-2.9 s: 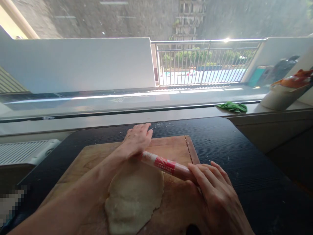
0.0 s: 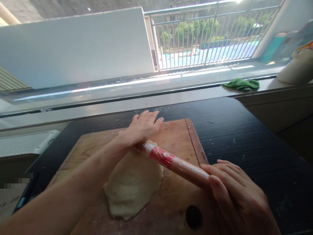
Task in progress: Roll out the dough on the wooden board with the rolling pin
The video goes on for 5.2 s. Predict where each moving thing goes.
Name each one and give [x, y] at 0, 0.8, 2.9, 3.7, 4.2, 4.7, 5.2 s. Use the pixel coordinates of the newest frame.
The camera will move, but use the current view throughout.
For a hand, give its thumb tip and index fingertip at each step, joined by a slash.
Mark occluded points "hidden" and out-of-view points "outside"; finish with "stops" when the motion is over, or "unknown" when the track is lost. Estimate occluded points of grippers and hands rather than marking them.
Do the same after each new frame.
wooden rolling pin with red and white label: [171, 163] [168, 169] [172, 187] [175, 183] [173, 187] [184, 173] [177, 182]
left hand: [161, 119]/[157, 112] [151, 126]/[150, 119] [151, 138]/[156, 129] [155, 141]/[158, 127] [152, 139]/[154, 127] [169, 117]/[168, 111] [155, 131]/[154, 120]
right hand: [215, 181]/[203, 170] [211, 192]/[204, 177] [223, 217]/[215, 196] [237, 200]/[220, 187] [235, 222]/[220, 199] [237, 204]/[222, 188] [234, 211]/[217, 193]

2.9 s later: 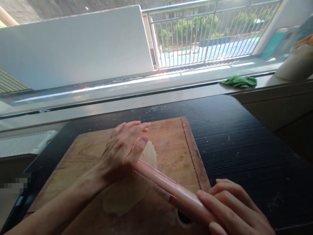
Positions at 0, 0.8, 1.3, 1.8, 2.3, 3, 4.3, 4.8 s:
wooden rolling pin with red and white label: [164, 185] [167, 181] [165, 185] [176, 171] [169, 180] [163, 167] [165, 164] [169, 159]
left hand: [145, 137]/[150, 128] [149, 140]/[153, 126] [147, 138]/[150, 125] [164, 116]/[164, 109] [150, 130]/[150, 119] [131, 140]/[135, 127] [141, 127]/[144, 120] [149, 117]/[148, 112]
right hand: [212, 214]/[205, 194] [227, 197]/[211, 184] [224, 219]/[210, 197] [227, 201]/[213, 185] [223, 208]/[208, 191] [207, 187]/[200, 166] [208, 185]/[199, 168] [208, 181]/[199, 166]

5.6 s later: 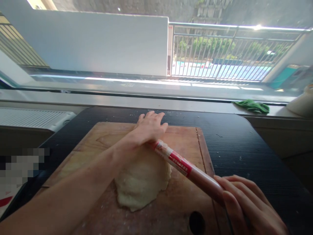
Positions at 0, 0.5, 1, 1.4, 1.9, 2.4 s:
wooden rolling pin with red and white label: [184, 167] [173, 178] [172, 181] [172, 169] [171, 179] [165, 193]
left hand: [166, 123]/[163, 115] [139, 147]/[143, 136] [138, 154]/[142, 138] [146, 141]/[149, 133] [142, 158]/[147, 140] [131, 190]/[139, 161]
right hand: [227, 201]/[218, 183] [218, 207]/[213, 189] [218, 210]/[212, 191] [223, 182]/[215, 183] [221, 193]/[217, 198] [217, 208]/[213, 203]

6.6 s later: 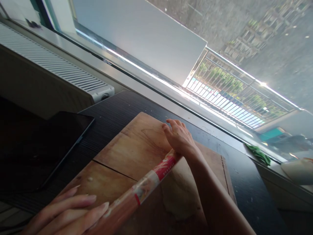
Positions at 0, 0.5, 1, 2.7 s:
right hand: [165, 124]/[167, 122] [164, 126]/[165, 125] [163, 125]/[163, 125] [171, 135]/[171, 128]

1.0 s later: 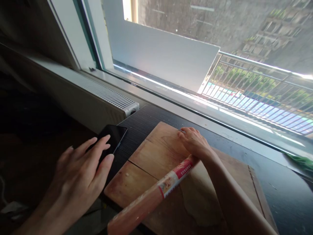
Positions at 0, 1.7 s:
left hand: [110, 158]/[110, 140] [146, 202]/[152, 184]
right hand: [180, 132]/[180, 132] [188, 141]/[187, 134]

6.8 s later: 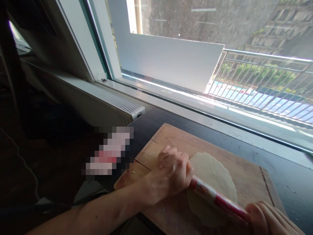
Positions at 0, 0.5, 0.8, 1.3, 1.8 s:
wooden rolling pin with red and white label: [211, 196] [214, 196] [211, 208] [212, 193] [210, 197]
left hand: [188, 165]/[185, 172] [189, 161]/[186, 169] [185, 175]/[182, 184] [189, 160]/[183, 168] [185, 166]/[180, 175]

